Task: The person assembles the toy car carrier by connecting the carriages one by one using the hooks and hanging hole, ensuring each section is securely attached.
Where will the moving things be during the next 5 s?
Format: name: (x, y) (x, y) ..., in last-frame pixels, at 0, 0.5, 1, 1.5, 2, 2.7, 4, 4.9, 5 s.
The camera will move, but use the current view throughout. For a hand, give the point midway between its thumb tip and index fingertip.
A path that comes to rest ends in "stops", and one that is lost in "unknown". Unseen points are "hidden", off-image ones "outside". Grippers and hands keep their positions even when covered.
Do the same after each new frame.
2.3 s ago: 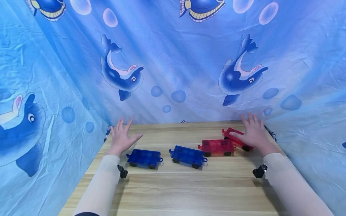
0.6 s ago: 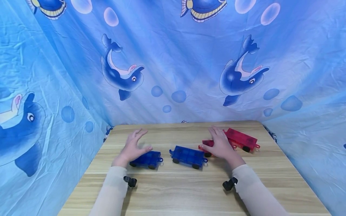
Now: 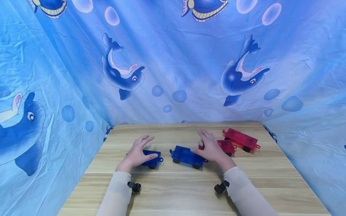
blue toy carriage: (189, 156) (189, 156) (189, 156) (188, 156) (187, 157) (182, 157) (176, 157) stops
left hand: (152, 147) (153, 153) (154, 158) (153, 160) (152, 158) (150, 152) (150, 154) stops
right hand: (192, 141) (186, 146) (180, 156) (181, 158) (180, 159) (175, 158) (169, 157) stops

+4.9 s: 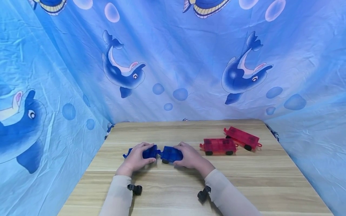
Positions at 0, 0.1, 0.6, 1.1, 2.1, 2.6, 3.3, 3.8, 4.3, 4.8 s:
blue toy carriage: (142, 154) (142, 154) (142, 153) (141, 153) (137, 154) stops
left hand: (151, 153) (151, 153) (151, 153) (149, 154) (146, 154) (144, 154) (149, 141) (162, 138) (174, 144) (179, 148)
right hand: (169, 156) (169, 156) (169, 156) (170, 155) (184, 148) (196, 144) (205, 139) (207, 140) (210, 142) (211, 144)

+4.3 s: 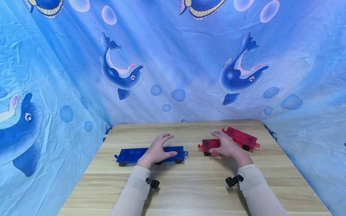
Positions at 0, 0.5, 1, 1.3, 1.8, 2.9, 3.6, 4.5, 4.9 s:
blue toy carriage: (134, 155) (134, 155) (134, 155) (134, 155) (134, 155) hidden (126, 156) stops
blue toy carriage: (169, 154) (169, 154) (169, 154) (169, 154) (169, 153) hidden (162, 150) stops
red toy carriage: (218, 146) (218, 146) (217, 147) (216, 147) (216, 147) (207, 149) (200, 149) (196, 149) (196, 149)
left hand: (172, 145) (177, 149) (178, 153) stops
right hand: (208, 143) (209, 145) (209, 147) (208, 147) (207, 147) (198, 149) (191, 150) (187, 149) (187, 150)

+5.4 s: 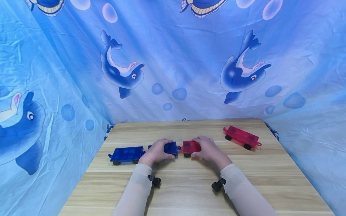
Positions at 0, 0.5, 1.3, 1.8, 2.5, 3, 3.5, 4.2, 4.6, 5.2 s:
blue toy carriage: (127, 155) (126, 155) (121, 155) (120, 155) (118, 155) stops
blue toy carriage: (163, 150) (161, 150) (157, 151) (155, 150) (153, 151) stops
red toy carriage: (197, 148) (196, 149) (191, 148) (190, 148) (188, 148) stops
left hand: (171, 150) (169, 150) (164, 150) (163, 150) unknown
right hand: (189, 148) (190, 149) (209, 137) (228, 132) (241, 133) (243, 137) (244, 137) (244, 138) (244, 138) (242, 140)

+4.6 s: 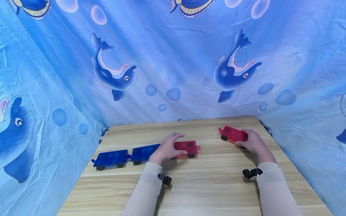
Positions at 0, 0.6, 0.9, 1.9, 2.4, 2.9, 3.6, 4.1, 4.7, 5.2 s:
blue toy carriage: (111, 158) (111, 158) (111, 158) (106, 159) (103, 160) stops
blue toy carriage: (146, 152) (146, 152) (146, 152) (142, 153) stops
red toy carriage: (182, 149) (182, 149) (181, 149) (177, 148) (176, 147) stops
red toy carriage: (237, 136) (235, 137) (233, 138) (222, 140) (218, 141) (214, 143) (210, 145) stops
right hand: (238, 137) (236, 138) (234, 139) (222, 141) (218, 142) (213, 144) (209, 146) stops

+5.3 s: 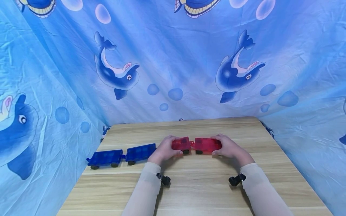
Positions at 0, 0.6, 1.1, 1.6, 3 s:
blue toy carriage: (105, 158) (105, 158) (105, 158) (108, 158) (119, 157)
blue toy carriage: (141, 152) (141, 152) (141, 152) (144, 151) (155, 150)
red toy carriage: (176, 146) (175, 146) (175, 147) (178, 146) (189, 146)
red toy carriage: (210, 145) (210, 145) (210, 145) (213, 145) (224, 145)
left hand: (179, 146) (178, 147) (178, 148) (176, 148) (172, 147)

